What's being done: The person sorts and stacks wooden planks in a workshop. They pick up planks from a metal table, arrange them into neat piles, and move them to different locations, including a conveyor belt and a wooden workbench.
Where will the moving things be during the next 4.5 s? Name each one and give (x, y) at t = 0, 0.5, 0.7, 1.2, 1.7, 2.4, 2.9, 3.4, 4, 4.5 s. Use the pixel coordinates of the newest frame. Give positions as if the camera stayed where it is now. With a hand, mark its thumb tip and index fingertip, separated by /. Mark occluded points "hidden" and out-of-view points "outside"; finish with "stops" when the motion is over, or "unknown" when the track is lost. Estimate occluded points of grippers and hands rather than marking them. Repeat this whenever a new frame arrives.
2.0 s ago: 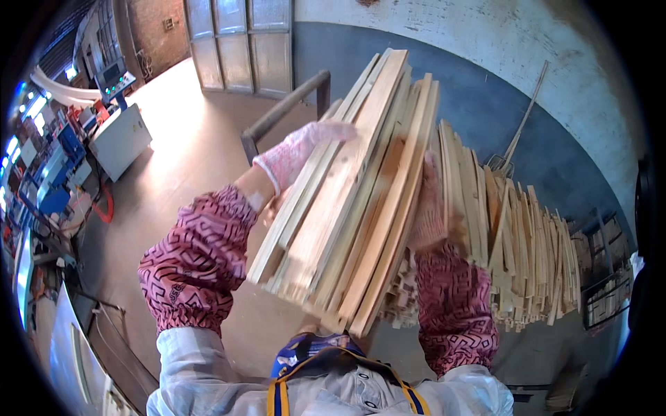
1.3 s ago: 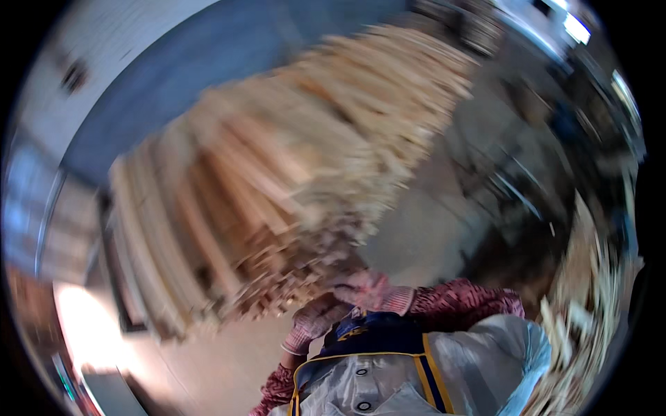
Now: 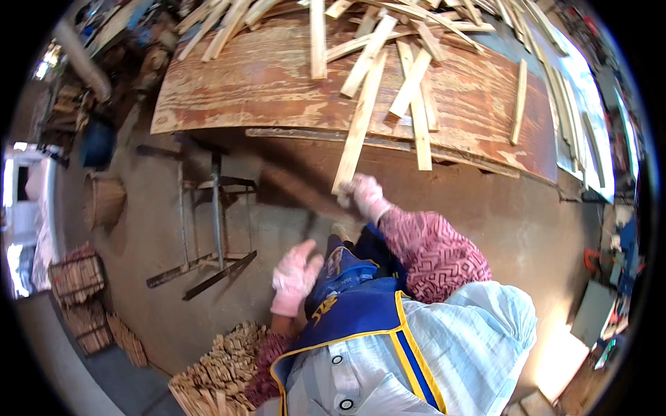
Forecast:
pale wooden plank: (360, 123) (348, 136) (357, 132) (381, 126) (402, 126) (379, 155) (376, 152) (379, 154) (390, 142) (397, 128)
pinkish wooden plank: (418, 109) (418, 109) (415, 94) (429, 124) (412, 130) (400, 153) (383, 147) (373, 147) (402, 150) (408, 126)
pale wooden plank: (410, 83) (410, 83) (410, 83) (462, 148) (443, 153) (425, 161) (409, 166) (436, 159) (441, 147) (444, 120)
left hand: (321, 259)/(311, 243) (332, 201)/(342, 193) (337, 206)/(345, 198) (371, 188)/(371, 186) (393, 182)/(392, 176) (372, 215)/(373, 199) (369, 210)/(368, 199) (351, 198)/(368, 199) (367, 206)/(364, 196) (376, 192)/(372, 184)
right hand: (343, 184)/(341, 190) (409, 141)/(432, 123) (410, 132)/(434, 120) (430, 199)/(416, 198) (411, 206)/(400, 209) (406, 199)/(396, 197) (376, 203)/(380, 194) (406, 197)/(398, 197) (401, 186)/(394, 182) (408, 145)/(399, 149)

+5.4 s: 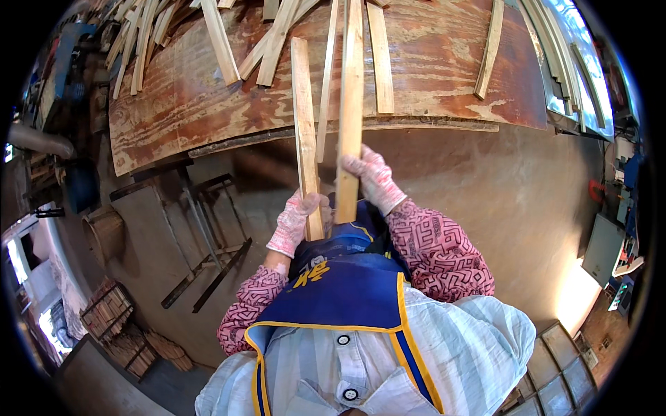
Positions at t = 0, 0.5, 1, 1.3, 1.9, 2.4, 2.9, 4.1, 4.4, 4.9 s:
pale wooden plank: (305, 135) (303, 151) (200, 255) (230, 394) hidden hidden hidden hidden hidden hidden
pinkish wooden plank: (328, 78) (328, 78) (328, 78) (328, 78) (328, 78) (328, 78) (311, 61) (155, 229) (163, 196) (172, 178)
pale wooden plank: (351, 109) (309, 138) (200, 250) (224, 393) hidden hidden hidden hidden hidden hidden
left hand: (316, 196)/(317, 183) (326, 218)/(326, 198) (266, 284)/(260, 275) (264, 362)/(260, 368) (284, 343)/(277, 345) (286, 242)/(269, 227) (242, 218)/(235, 201) (164, 225)/(162, 227) (165, 190)/(166, 197) (179, 174)/(180, 177)
right hand: (344, 156)/(339, 151) (319, 153)/(324, 161) (305, 239)/(290, 235) (286, 272)/(293, 269) (314, 235)/(313, 228) (311, 138)/(314, 141) (282, 121)/(280, 126) (183, 163)/(190, 158) stops

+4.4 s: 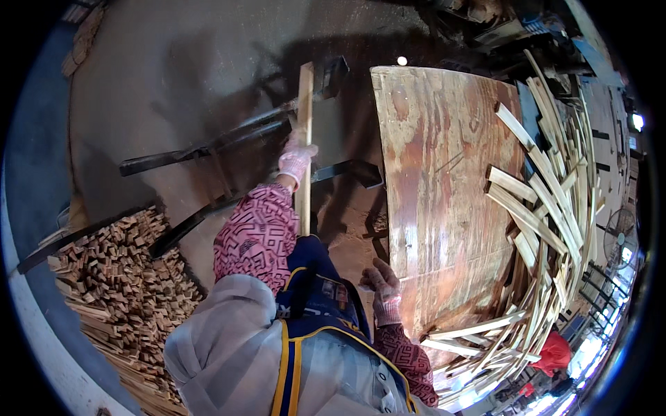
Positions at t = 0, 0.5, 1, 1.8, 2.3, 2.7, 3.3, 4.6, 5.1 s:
pinkish wooden plank: (305, 140) (324, 124) hidden hidden hidden hidden hidden hidden hidden
whitish wooden plank: (513, 184) (513, 184) (513, 184) (466, 304) (441, 264) (456, 285) stops
pale wooden plank: hidden hidden hidden (537, 318) (517, 308) (470, 321) (453, 310) (459, 294) (459, 294)
pinkish wooden plank: hidden hidden hidden hidden (536, 331) (536, 331) (507, 315) (466, 324) (468, 296)
pale wooden plank: hidden hidden hidden hidden hidden hidden (525, 329) (525, 329) (500, 340)
left hand: (315, 148)/(299, 131) (330, 141)/(323, 134) (318, 200)/(312, 196) (441, 328)/(438, 319) (393, 299)/(395, 290) (426, 323)/(444, 298) (432, 308)/(428, 307) (441, 302)/(432, 303) (410, 300)/(412, 293)
right hand: (373, 270)/(374, 261) (373, 264)/(375, 259) (377, 274)/(380, 266) (471, 329)/(472, 319) (478, 335)/(477, 326) (419, 344)/(416, 332) (480, 339)/(494, 337) (500, 326)/(493, 319) (463, 335)/(463, 327)

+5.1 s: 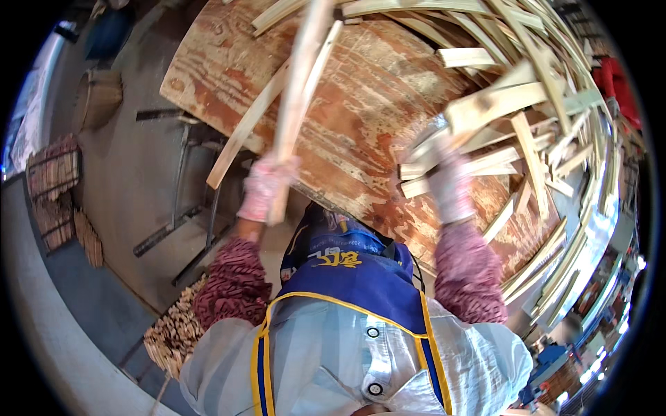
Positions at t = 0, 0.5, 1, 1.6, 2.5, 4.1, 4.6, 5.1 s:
pinkish wooden plank: (295, 99) (211, 75) (211, 90) stops
pale wooden plank: (499, 102) (366, 123) (336, 97) (312, 112) stops
tan wooden plank: (536, 57) (536, 57) (514, 72) (427, 106) (300, 156) (305, 80) (304, 81) (281, 106)
greenish knotted wooden plank: hidden (549, 114) (549, 114) (549, 114) (549, 114) (314, 112) stops
tan wooden plank: hidden hidden hidden hidden hidden hidden (499, 51) (508, 185)
left hand: (283, 161)/(291, 154) (215, 119)/(199, 108) (316, 168)/(306, 144) (411, 148)/(413, 136) (300, 152)/(308, 123) (268, 135)/(265, 113) (266, 138)/(262, 116) (267, 116)/(249, 90)
right hand: (439, 142)/(435, 135) (360, 198)/(357, 197) (481, 125)/(503, 108) (442, 162)/(446, 159) (339, 150)/(336, 130) (301, 153)/(316, 140) (517, 90)/(527, 75) (504, 268)/(499, 242)

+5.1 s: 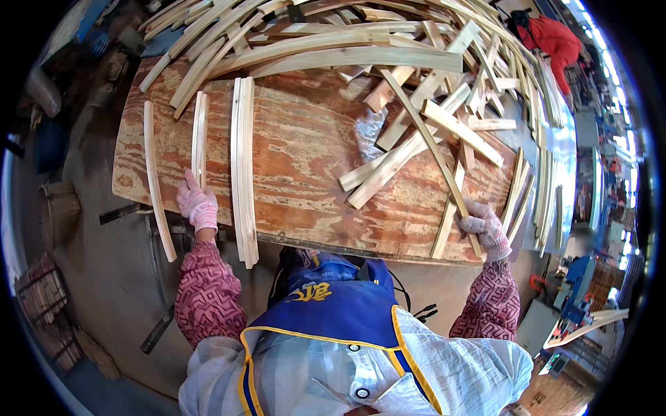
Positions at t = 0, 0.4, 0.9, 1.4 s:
tan wooden plank: (435, 151) (332, 163) (220, 189) (211, 171)
greenish wooden plank: (354, 57) (354, 57) (327, 90) (290, 163)
left hand: (209, 187)/(185, 169) (334, 198)/(328, 177) (222, 256)/(212, 235) (257, 190)/(223, 169)
right hand: (467, 223)/(454, 203) (343, 200)/(349, 173) (396, 128)/(398, 126) (308, 231)/(307, 229)

